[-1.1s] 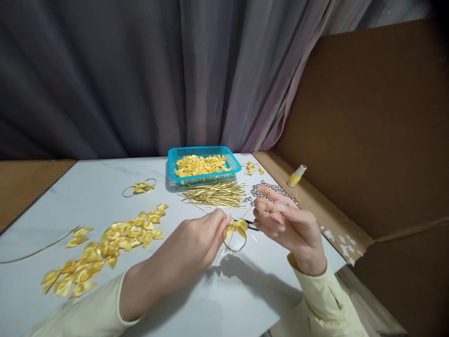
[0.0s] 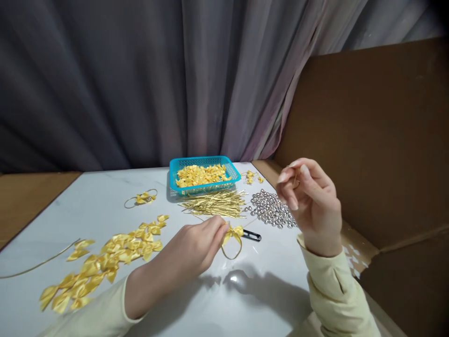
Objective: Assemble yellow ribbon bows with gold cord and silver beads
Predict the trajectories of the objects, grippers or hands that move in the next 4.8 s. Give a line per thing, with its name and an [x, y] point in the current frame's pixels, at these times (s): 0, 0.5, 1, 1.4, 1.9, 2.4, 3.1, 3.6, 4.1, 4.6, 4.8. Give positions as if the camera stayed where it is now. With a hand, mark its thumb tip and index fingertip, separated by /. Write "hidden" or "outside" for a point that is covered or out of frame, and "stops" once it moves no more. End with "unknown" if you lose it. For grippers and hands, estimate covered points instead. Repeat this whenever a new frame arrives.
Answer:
yellow ribbon bow with gold cord loop and silver bead: [232, 235] [218, 188] [220, 188] [218, 192] [218, 195] [222, 197] [219, 200] [219, 201] [219, 203] stops
left hand: [222, 230]/[220, 243] [200, 185]/[208, 194] [207, 189]/[213, 196] [209, 194]/[212, 203] [210, 197]/[213, 207] [215, 201]/[222, 198] [218, 207]/[220, 200] [217, 208]/[221, 201] [217, 210]/[221, 204] [214, 208]/[221, 207] [214, 205]/[220, 209]
right hand: [301, 170]/[295, 170] [224, 203]/[234, 204] [223, 193]/[225, 193] [227, 197]/[228, 201] [230, 192]/[232, 196] [225, 194]/[237, 199] [225, 195]/[233, 204] [225, 198]/[234, 204] [226, 199]/[235, 206] [221, 202]/[233, 209] [219, 206]/[229, 213]

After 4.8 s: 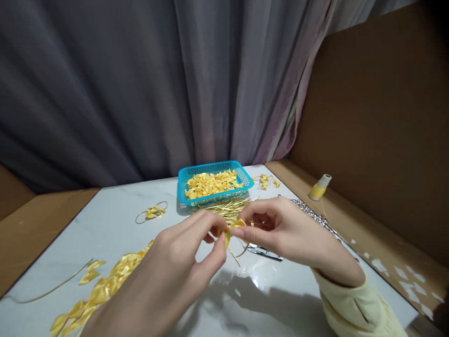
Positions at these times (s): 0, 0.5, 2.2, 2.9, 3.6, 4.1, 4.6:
yellow ribbon bow with gold cord loop and silver bead: [231, 232] [233, 231] [234, 243] [237, 243] [235, 239] [234, 238] [235, 243]
left hand: [221, 235]/[229, 240] [229, 238]/[229, 228] unknown
right hand: [228, 237]/[241, 242] [230, 239]/[246, 242] [241, 255]/[251, 252] [240, 251]/[248, 252] [241, 245]/[247, 248] [253, 243]/[254, 253] [255, 243]/[254, 254]

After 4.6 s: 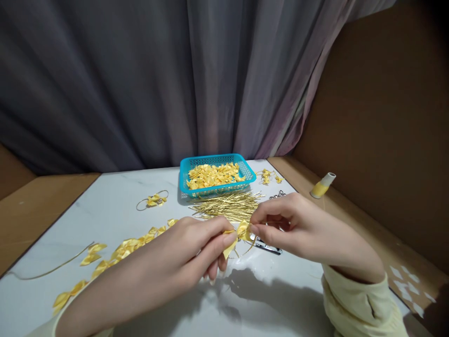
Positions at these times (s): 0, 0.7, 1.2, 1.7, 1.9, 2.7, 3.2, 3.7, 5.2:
yellow ribbon bow with gold cord loop and silver bead: [238, 235] [238, 243] [238, 234] [239, 231] [238, 230] [244, 248] [243, 243] [246, 253] [253, 263]
sewing needle: hidden [316, 155] [303, 236] [281, 241] [276, 243] [268, 241] [264, 241] hidden hidden
left hand: [235, 237]/[226, 267] [236, 245]/[224, 271] [236, 239]/[230, 255] [221, 256]/[236, 252] [213, 258]/[233, 245] [236, 253]/[235, 275] [236, 247]/[234, 270] [235, 257]/[233, 283] [241, 258]/[246, 266]
right hand: [258, 236]/[257, 247] [342, 172]/[346, 158] [319, 231]/[315, 219] unknown

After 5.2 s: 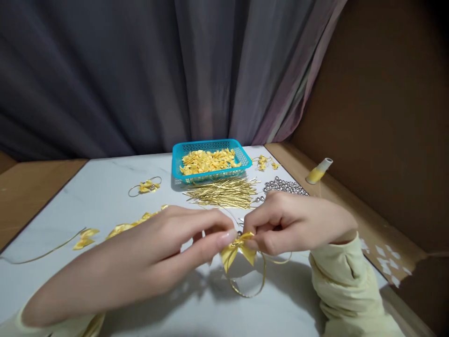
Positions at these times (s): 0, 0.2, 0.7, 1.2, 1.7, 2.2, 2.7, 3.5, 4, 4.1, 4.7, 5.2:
yellow ribbon bow with gold cord loop and silver bead: [239, 246] [239, 247] [240, 246] [240, 246] [240, 248] [241, 252] [246, 247] [248, 244] [249, 245] [249, 246] [249, 248] [248, 238]
left hand: [226, 241]/[231, 249] [225, 269]/[224, 258] [224, 250]/[234, 247] [221, 245]/[232, 254] [226, 259]/[225, 261] [221, 251]/[229, 260] [238, 241]/[235, 245] [220, 250]/[236, 239] [223, 248]/[244, 249] [223, 245]/[243, 247] [222, 245]/[239, 253] [233, 239]/[244, 242]
right hand: [258, 251]/[273, 255] [258, 251]/[272, 257] [260, 252]/[275, 257] [259, 252]/[273, 257] [258, 254]/[271, 257] [258, 254]/[273, 256] [264, 248]/[274, 254] [258, 247]/[278, 252] [259, 252]/[277, 261] [260, 253]/[277, 261] [261, 258]/[279, 264] [261, 251]/[278, 256]

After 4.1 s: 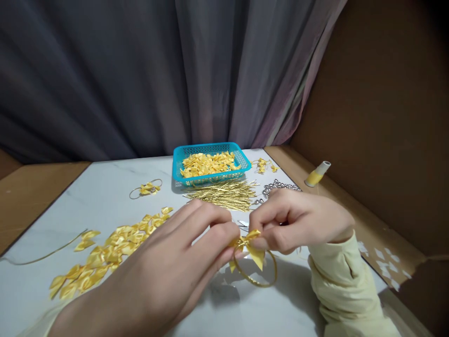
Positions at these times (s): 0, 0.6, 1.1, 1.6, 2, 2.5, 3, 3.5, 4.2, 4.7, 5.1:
yellow ribbon bow with gold cord loop and silver bead: [246, 245] [246, 247] [245, 237] [240, 233] [245, 250] [249, 254] [246, 251] [247, 253] [246, 254] [247, 255] [240, 249]
left hand: [221, 245]/[240, 246] [220, 244]/[236, 251] [230, 238]/[240, 241] [223, 237]/[230, 236] [224, 249]/[239, 254] [230, 254]/[246, 254] [240, 230]/[232, 266] [239, 251]/[222, 279] [239, 261]/[230, 289] [243, 259]/[237, 293] [241, 254]/[232, 286]
right hand: [256, 251]/[272, 259] [256, 256]/[274, 262] [256, 249]/[273, 254] [248, 249]/[265, 248] [255, 259]/[271, 266] [260, 264]/[281, 262] [260, 259]/[280, 259] [260, 262]/[278, 258] [257, 262]/[277, 259] [255, 263]/[275, 261] [246, 260]/[243, 237]

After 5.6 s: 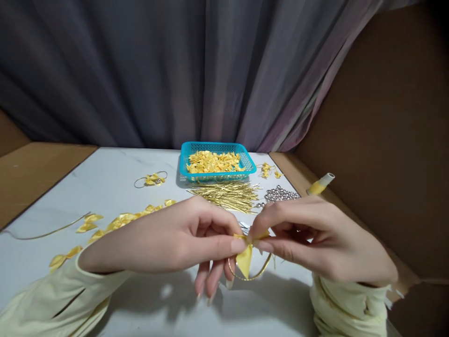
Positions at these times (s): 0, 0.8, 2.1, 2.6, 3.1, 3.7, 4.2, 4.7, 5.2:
left hand: [252, 251]/[241, 282] [252, 246]/[240, 280] [249, 264]/[247, 286] [253, 254]/[252, 279] [253, 249]/[250, 277] [253, 263]/[249, 256] [254, 249]/[245, 266] [255, 249]/[251, 266] [252, 248]/[249, 269]
right hand: [260, 249]/[255, 250] [259, 242]/[250, 245] [258, 240]/[252, 244] [258, 242]/[253, 248] [261, 243]/[254, 250] [265, 233]/[254, 239] [264, 238]/[257, 245] [260, 240]/[261, 242] [260, 241]/[260, 247]

